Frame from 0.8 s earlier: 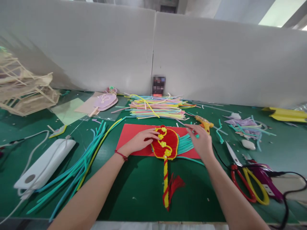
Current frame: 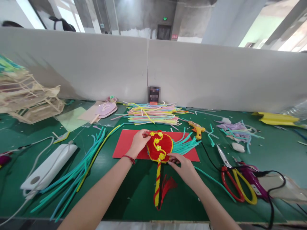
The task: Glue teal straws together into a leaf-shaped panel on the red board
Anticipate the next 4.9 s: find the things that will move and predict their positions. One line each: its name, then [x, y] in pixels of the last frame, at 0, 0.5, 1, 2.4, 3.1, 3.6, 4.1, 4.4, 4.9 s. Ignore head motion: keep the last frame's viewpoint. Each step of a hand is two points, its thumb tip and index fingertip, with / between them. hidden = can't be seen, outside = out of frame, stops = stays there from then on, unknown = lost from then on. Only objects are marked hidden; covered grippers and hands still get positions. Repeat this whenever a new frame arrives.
red and yellow pipe-cleaner fan: [160, 151] [160, 150] [149, 132] [114, 134] stops
teal leaf-shaped panel: [180, 146] [180, 146] [170, 147] [165, 140] [164, 141] [165, 141] [166, 142] [166, 143] [164, 139]
single teal pipe cleaner: [204, 172] [204, 172] [204, 172] [204, 172] [179, 149] [182, 150] [169, 156] stops
left hand: [150, 136]/[150, 132] [148, 137]/[148, 134] [137, 123]/[138, 120] [152, 148]/[156, 137] [147, 141]/[147, 133] [152, 137]/[152, 134] [153, 140]/[154, 138] [154, 140]/[154, 138] [151, 135]/[151, 134]
right hand: [170, 161]/[167, 156] [171, 161]/[169, 155] [171, 160]/[172, 160] [168, 149]/[168, 153] [163, 155]/[161, 156] [164, 155]/[160, 155] [197, 130]/[201, 133] [200, 128]/[201, 132] [193, 129]/[198, 128]

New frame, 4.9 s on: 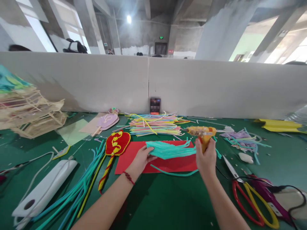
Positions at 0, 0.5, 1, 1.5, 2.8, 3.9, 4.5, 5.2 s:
teal leaf-shaped panel: [168, 150] [170, 127] [168, 134] [168, 134] stops
yellow hot glue gun: [204, 134] [210, 139] [200, 143] [194, 142] [197, 141] stops
left hand: [156, 147]/[155, 146] [157, 132]/[159, 131] [162, 138]/[165, 138] [163, 138]/[165, 138] [160, 138]/[163, 137] [161, 138]/[163, 137] [159, 138]/[162, 137] [158, 139]/[161, 138]
right hand: [199, 141]/[204, 139] [197, 143]/[207, 145] [188, 148]/[199, 152] [187, 148]/[193, 152] [191, 147]/[196, 150] [190, 147]/[195, 150] [193, 147]/[197, 149] [193, 146]/[198, 150]

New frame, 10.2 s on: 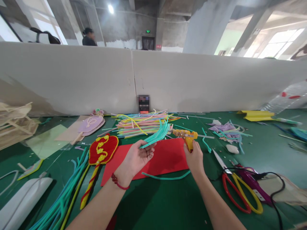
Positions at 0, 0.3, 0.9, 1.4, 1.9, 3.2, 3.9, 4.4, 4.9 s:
teal leaf-shaped panel: [159, 135] [159, 135] [158, 134] [155, 132] [154, 133] [151, 136] [153, 152] stops
yellow hot glue gun: [188, 136] [188, 136] [194, 141] stops
single teal pipe cleaner: [171, 179] [171, 179] [171, 179] [186, 183] [181, 186] [170, 205] [161, 196] [154, 172] [155, 167]
left hand: [148, 144]/[151, 142] [148, 144]/[152, 142] [145, 142]/[147, 139] [142, 139]/[143, 138] [140, 141]/[142, 140] [133, 145]/[128, 151] [137, 154]/[132, 163] [135, 159]/[137, 160] [141, 167]/[143, 166]
right hand: [185, 144]/[187, 146] [185, 144]/[186, 146] [188, 144]/[195, 148] [180, 179]/[179, 178] [182, 179]/[179, 184] [180, 196]/[172, 198] [178, 198]/[165, 191] [171, 172]/[164, 172] [175, 169]/[168, 169]

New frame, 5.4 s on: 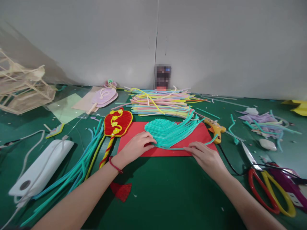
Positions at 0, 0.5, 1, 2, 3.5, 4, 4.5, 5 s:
single teal pipe cleaner: [185, 149] [185, 148] [184, 148] [184, 147] [185, 148] [194, 143] stops
left hand: [155, 146]/[156, 145] [159, 147]/[159, 145] [165, 148]/[164, 146] [153, 144]/[153, 144] [161, 146]/[162, 145] [166, 147]/[167, 147] stops
right hand: [192, 150]/[183, 148] [191, 148]/[184, 148] [191, 148]/[183, 148] [191, 148]/[182, 147] [191, 149]/[183, 148] [180, 149]/[175, 148] [175, 146]/[171, 148] [176, 146]/[172, 148]

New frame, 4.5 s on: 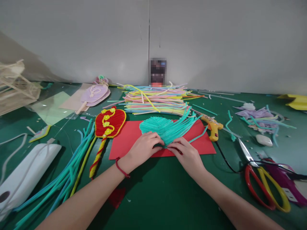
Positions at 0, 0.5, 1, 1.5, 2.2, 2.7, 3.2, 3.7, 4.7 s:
single teal pipe cleaner: [190, 142] [190, 141] [190, 141] [190, 140] [183, 133] [180, 136] [181, 136] [180, 136] [179, 133]
left hand: [163, 147]/[163, 146] [162, 148]/[163, 145] [159, 149]/[160, 145] [161, 148]/[161, 146] [160, 148]/[161, 146] [161, 147]/[161, 146] [167, 148]/[166, 146] [169, 142]/[169, 144] [173, 138]/[172, 138]
right hand: [171, 146]/[167, 148] [172, 146]/[167, 148] [170, 147]/[167, 148] [169, 147]/[166, 148] [170, 148]/[166, 148] [181, 144]/[178, 142] [186, 139]/[179, 140] [185, 139]/[178, 139] [179, 135]/[178, 134]

